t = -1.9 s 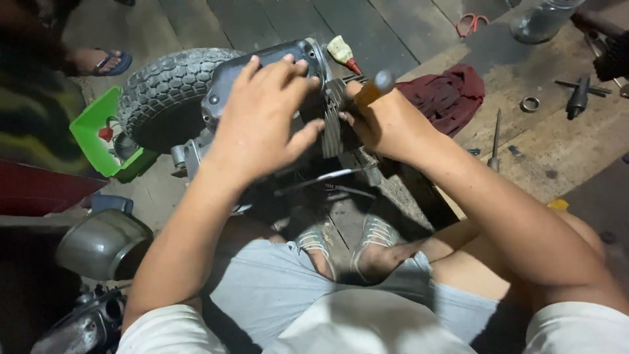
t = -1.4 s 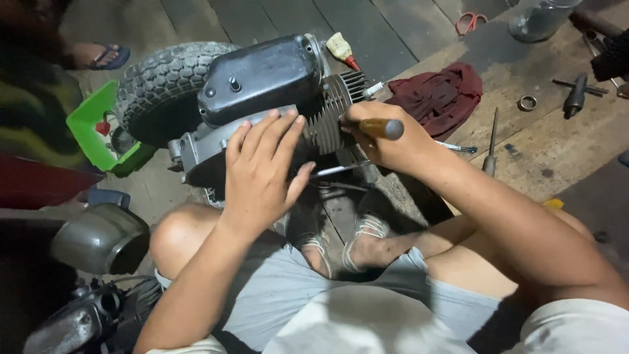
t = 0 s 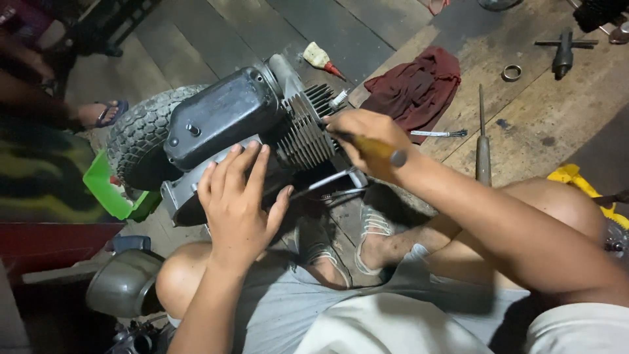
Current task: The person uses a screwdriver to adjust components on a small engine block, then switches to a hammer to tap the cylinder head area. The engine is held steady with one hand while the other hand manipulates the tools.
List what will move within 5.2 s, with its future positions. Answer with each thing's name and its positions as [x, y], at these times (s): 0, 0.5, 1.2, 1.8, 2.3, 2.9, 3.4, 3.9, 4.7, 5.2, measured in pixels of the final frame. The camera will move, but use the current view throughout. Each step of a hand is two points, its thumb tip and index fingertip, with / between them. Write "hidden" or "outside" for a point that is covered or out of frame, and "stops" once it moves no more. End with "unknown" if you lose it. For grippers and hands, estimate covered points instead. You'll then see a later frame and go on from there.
yellow-handled screwdriver: [358, 142] [359, 169] [361, 192] [365, 184] [348, 166] [350, 149] [373, 151] [358, 181] [353, 169] [349, 151]
scooter engine with wheel: [236, 143] [233, 143] [236, 141] [233, 142] [234, 139] [233, 139] [228, 140] [227, 139] [221, 137] [219, 139]
right hand: [338, 138]/[329, 130] [341, 148]/[335, 142] [337, 159]/[339, 157] [335, 149]/[336, 147] [326, 132]/[325, 133] [318, 123]/[321, 119] [337, 139]/[333, 135] [338, 155]/[327, 147] [328, 154]/[316, 147] [321, 147]/[320, 146]

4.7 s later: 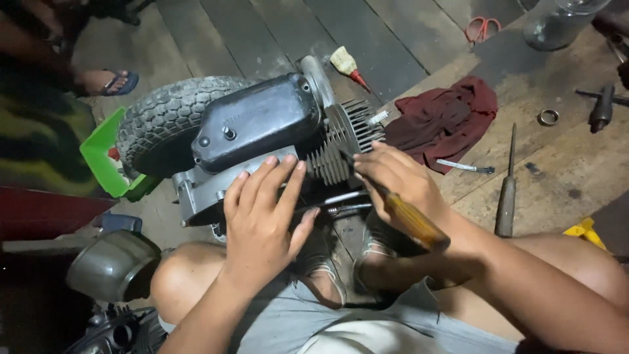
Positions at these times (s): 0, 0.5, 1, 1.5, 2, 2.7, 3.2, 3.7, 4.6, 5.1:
yellow-handled screwdriver: [391, 201] [395, 184] [352, 121] [346, 118] [393, 127] [367, 169] [400, 175] [362, 197] [340, 258] [342, 256]
left hand: [313, 206]/[302, 167] [313, 208]/[303, 167] [315, 203]/[303, 166] [314, 202]/[304, 165] [314, 206]/[304, 168] [314, 206]/[304, 167] [313, 207]/[302, 167] [286, 206]/[301, 167] stops
right hand: [365, 180]/[355, 171] [366, 176]/[362, 172] [339, 140]/[356, 154] [345, 144]/[336, 125] [363, 142]/[359, 136] [359, 165]/[351, 159] [352, 169]/[352, 164] [339, 187]/[334, 183] [322, 217]/[323, 214] [324, 214]/[324, 213]

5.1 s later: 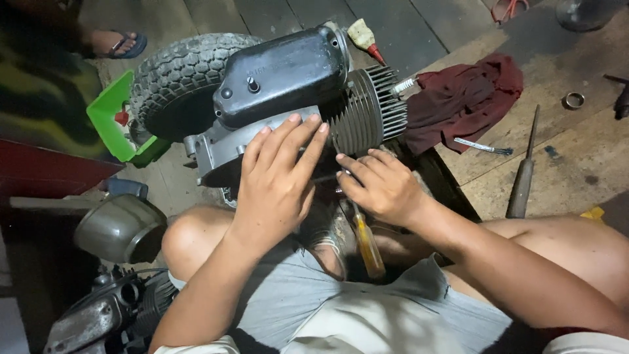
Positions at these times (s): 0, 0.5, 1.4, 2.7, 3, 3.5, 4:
yellow-handled screwdriver: [360, 221] [357, 222] [365, 219] [367, 215] [380, 224] [381, 227] [373, 230]
left hand: [303, 168]/[325, 128] [302, 170]/[324, 128] [301, 174]/[324, 128] [305, 176]/[324, 129] [306, 178]/[326, 129] [350, 188]/[346, 175] [348, 167]/[357, 170]
right hand: [344, 178]/[343, 177] [339, 178]/[341, 178] [352, 178]/[345, 173] [353, 181]/[342, 170] [360, 200]/[354, 171] [366, 199]/[362, 182] [362, 261]/[367, 208]

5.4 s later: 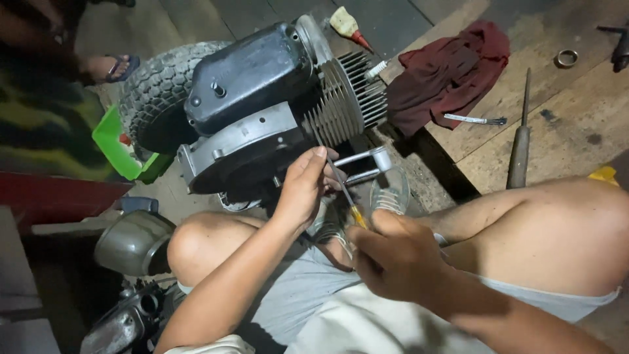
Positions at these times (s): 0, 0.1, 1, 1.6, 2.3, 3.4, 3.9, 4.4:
yellow-handled screwdriver: [356, 213] [354, 208] [360, 222] [349, 180] [353, 189] [365, 222] [355, 218] [342, 194]
left hand: [320, 148]/[334, 153] [317, 149]/[331, 153] [327, 156]/[343, 168] [320, 137]/[342, 145] [323, 139]/[337, 148] [332, 161]/[346, 177] [324, 159]/[338, 177] [316, 142]/[332, 157]
right hand: [358, 245]/[351, 241] [353, 237]/[352, 238] [360, 255]/[354, 250] [348, 209]/[345, 209] [351, 221]/[341, 214] [374, 264]/[372, 262] [358, 254]/[351, 248] [338, 218]/[341, 226]

